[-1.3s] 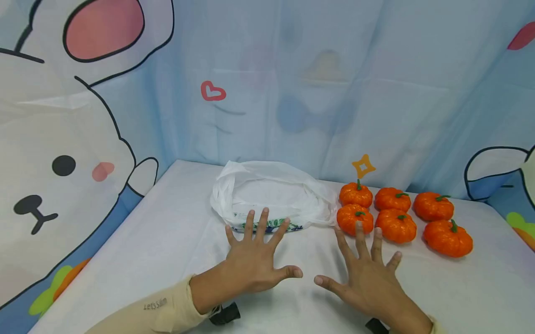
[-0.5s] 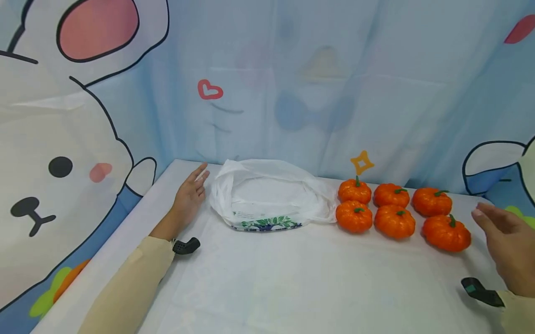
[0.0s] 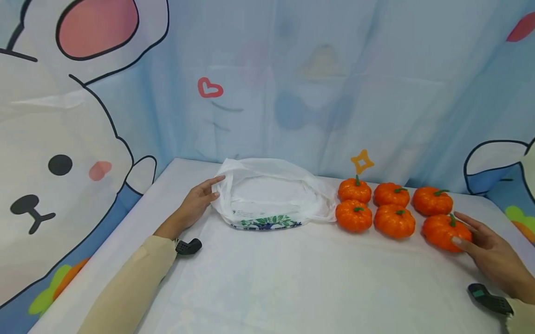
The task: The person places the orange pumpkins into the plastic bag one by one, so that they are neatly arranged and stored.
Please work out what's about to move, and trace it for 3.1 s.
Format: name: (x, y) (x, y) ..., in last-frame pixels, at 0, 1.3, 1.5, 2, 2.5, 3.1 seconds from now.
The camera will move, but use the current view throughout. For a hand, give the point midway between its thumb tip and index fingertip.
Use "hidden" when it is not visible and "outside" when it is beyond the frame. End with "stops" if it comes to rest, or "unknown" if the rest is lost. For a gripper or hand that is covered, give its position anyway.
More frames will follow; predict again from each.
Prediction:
small orange pumpkin: (446, 233) (428, 196) (343, 194) (253, 180) (246, 180) (244, 182)
right hand: (464, 220) (424, 187) (355, 187) (269, 176) (260, 176) unknown

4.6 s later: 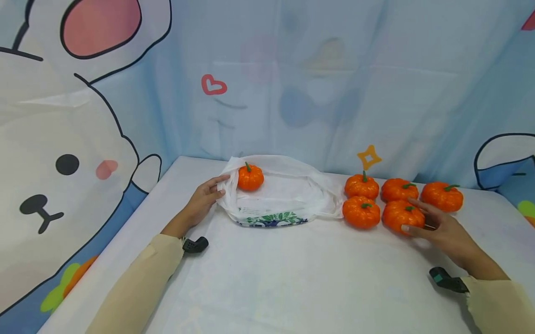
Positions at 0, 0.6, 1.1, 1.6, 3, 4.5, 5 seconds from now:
small orange pumpkin: (403, 217) (421, 205) (304, 182) (279, 175) stops
small orange pumpkin: (361, 212) (361, 212) (361, 212) (361, 212) (361, 212) (365, 199) (318, 177)
right hand: (416, 210) (428, 196) (320, 177) (294, 169) (363, 212) (377, 193) (332, 172)

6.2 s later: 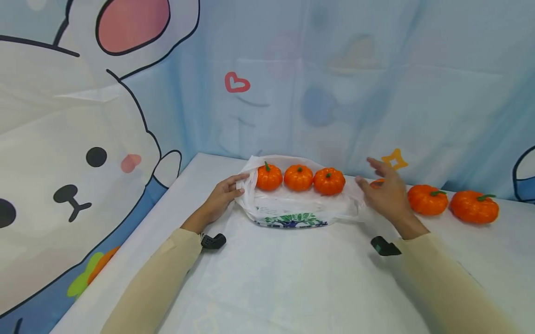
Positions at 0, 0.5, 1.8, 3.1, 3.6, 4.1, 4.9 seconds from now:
small orange pumpkin: (474, 207) (474, 207) (474, 207) (416, 167) (306, 184) (271, 200) (269, 202)
right hand: (380, 167) (517, 181) (495, 208) (435, 167) (323, 181) (289, 196) (329, 182)

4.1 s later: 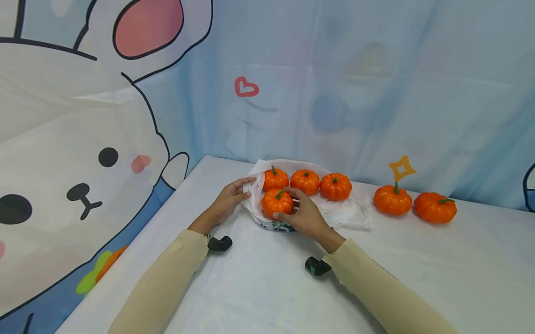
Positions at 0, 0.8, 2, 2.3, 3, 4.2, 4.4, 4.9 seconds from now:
small orange pumpkin: (435, 208) (435, 208) (432, 210) (432, 210) (432, 210) (429, 194) (424, 189) (382, 186)
right hand: (294, 201) (336, 189) (457, 206) (456, 207) (455, 208) (452, 192) (445, 187) (402, 183)

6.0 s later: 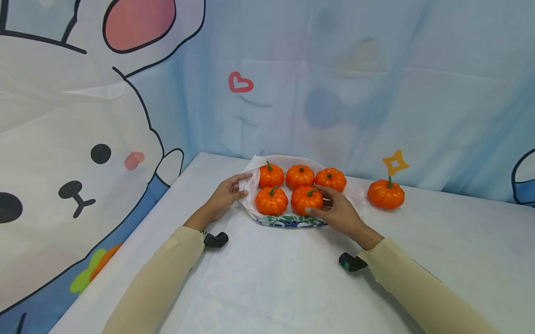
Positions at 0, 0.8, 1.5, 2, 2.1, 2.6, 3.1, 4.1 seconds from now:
small orange pumpkin: (386, 195) (386, 195) (386, 194) (386, 195) (386, 195) (387, 185) (357, 185) hidden
right hand: (324, 196) (381, 179) (407, 188) (405, 189) (405, 190) (406, 184) (377, 183) unknown

